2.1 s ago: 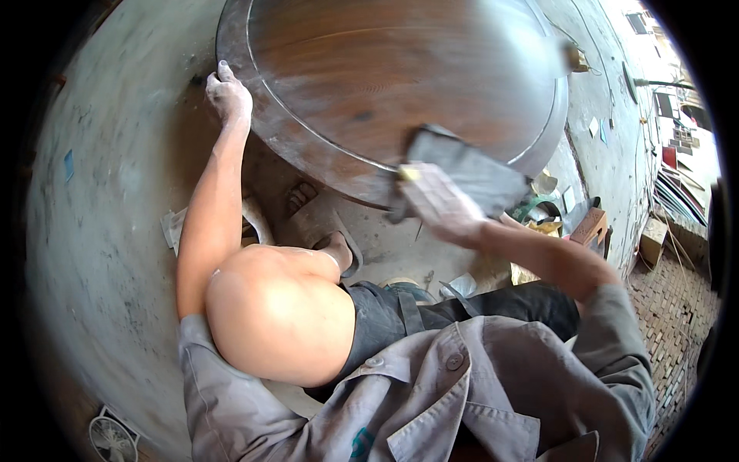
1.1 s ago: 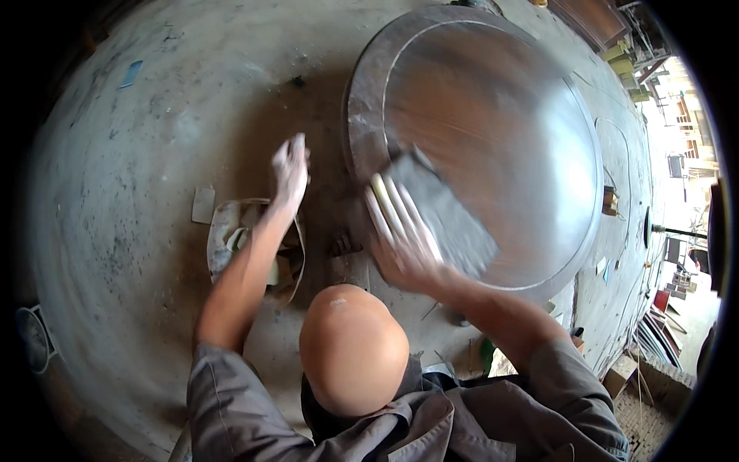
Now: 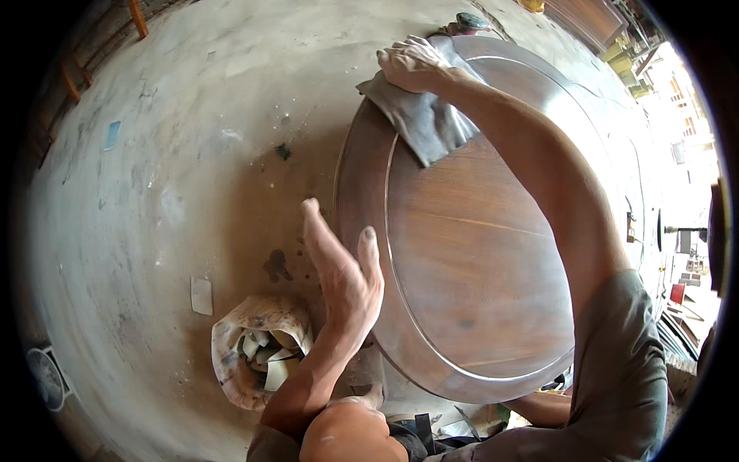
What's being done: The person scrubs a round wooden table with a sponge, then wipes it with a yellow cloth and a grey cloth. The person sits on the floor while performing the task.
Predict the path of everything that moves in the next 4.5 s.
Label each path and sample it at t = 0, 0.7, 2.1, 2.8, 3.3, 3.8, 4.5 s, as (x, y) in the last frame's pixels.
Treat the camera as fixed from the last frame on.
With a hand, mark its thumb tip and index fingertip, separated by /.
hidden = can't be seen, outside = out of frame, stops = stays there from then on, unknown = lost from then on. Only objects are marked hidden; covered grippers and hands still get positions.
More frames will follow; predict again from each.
grey cloth: (423, 109) (460, 98) (573, 128) (540, 131) (610, 206) (591, 205) (597, 288)
left hand: (367, 234)/(311, 206) (360, 222)/(325, 212) (339, 226)/(312, 225) (331, 223)/(304, 227) (339, 215)/(312, 222) (317, 211)/(302, 220) (338, 179)/(310, 188)
right hand: (377, 69)/(383, 62) (421, 55)/(415, 47) (557, 96)/(561, 95) (529, 122)/(535, 112) (591, 179)/(601, 169) (574, 200)/(582, 182) (576, 251)/(588, 234)

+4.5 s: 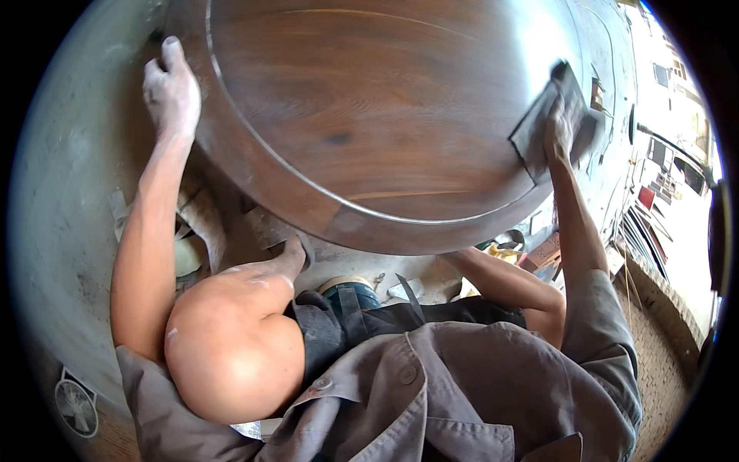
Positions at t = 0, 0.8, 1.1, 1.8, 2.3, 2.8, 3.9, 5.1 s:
grey cloth: (552, 122) (557, 236) (527, 237) stops
left hand: (169, 39)/(162, 63) (149, 50)/(143, 70) (166, 46)/(152, 46) (152, 65)/(138, 54) (174, 54)/(160, 43) (164, 74)/(148, 59) (158, 83)/(143, 61) (167, 75)/(153, 51)
right hand: (521, 81)/(537, 65) (569, 206)/(567, 208) (558, 177)/(557, 181) (546, 140)/(548, 140) (535, 167)/(536, 166) (568, 60)/(572, 66) outside unknown

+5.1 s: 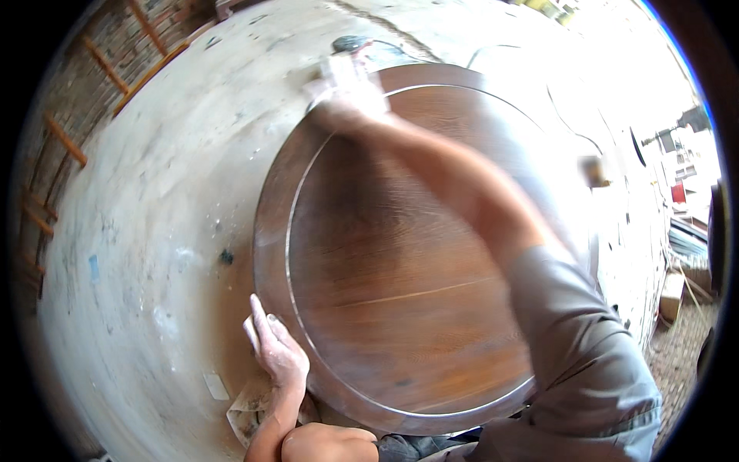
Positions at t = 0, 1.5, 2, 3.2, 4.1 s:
left hand: (270, 321)/(250, 299) (266, 322)/(249, 298) (262, 315)/(247, 293) (335, 264)/(291, 219) (376, 399)/(361, 397)
right hand: (323, 97)/(335, 80) (393, 149)/(411, 117) (555, 176)/(565, 166) (567, 212)/(580, 198) (541, 218)/(555, 198)

